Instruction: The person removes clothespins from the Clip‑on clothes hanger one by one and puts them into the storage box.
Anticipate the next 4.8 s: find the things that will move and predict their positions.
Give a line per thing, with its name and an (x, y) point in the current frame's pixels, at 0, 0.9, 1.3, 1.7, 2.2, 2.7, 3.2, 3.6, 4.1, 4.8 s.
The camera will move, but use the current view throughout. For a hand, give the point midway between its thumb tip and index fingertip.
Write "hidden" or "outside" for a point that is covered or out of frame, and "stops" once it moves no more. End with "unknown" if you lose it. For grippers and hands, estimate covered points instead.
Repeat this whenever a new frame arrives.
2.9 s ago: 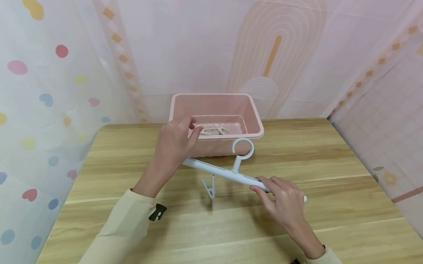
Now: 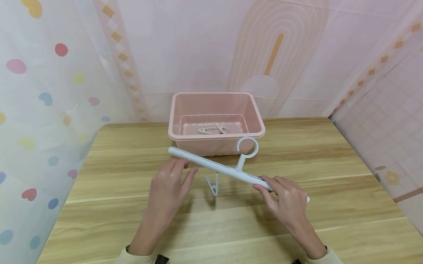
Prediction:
pale grey-blue clothespin: (214, 186) (212, 186) (212, 185) (209, 183) (202, 180) (206, 180) (208, 184) (203, 183) (206, 183) (204, 179)
left hand: (184, 167) (196, 173) (204, 180) (204, 184) (197, 181) (202, 181) (205, 182) (201, 182) stops

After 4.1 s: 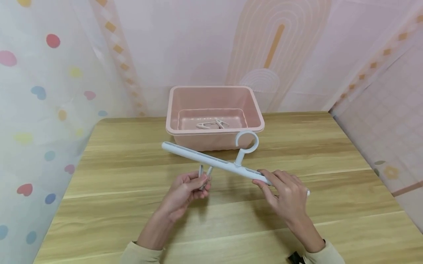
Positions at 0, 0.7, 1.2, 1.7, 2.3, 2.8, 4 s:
pale grey-blue clothespin: (204, 178) (203, 175) (201, 171) (208, 171) (205, 169) (202, 171) (206, 170)
left hand: (200, 177) (201, 176) (196, 172) (200, 169) (202, 167) (200, 169) (199, 169)

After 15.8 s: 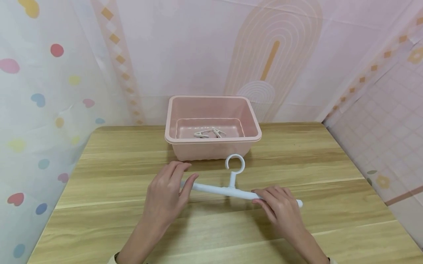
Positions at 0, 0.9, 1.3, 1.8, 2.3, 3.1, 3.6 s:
left hand: (184, 171) (180, 174) (179, 175) (178, 176) stops
right hand: (242, 196) (243, 195) (243, 196) (241, 195) (239, 193) (236, 191) (234, 192)

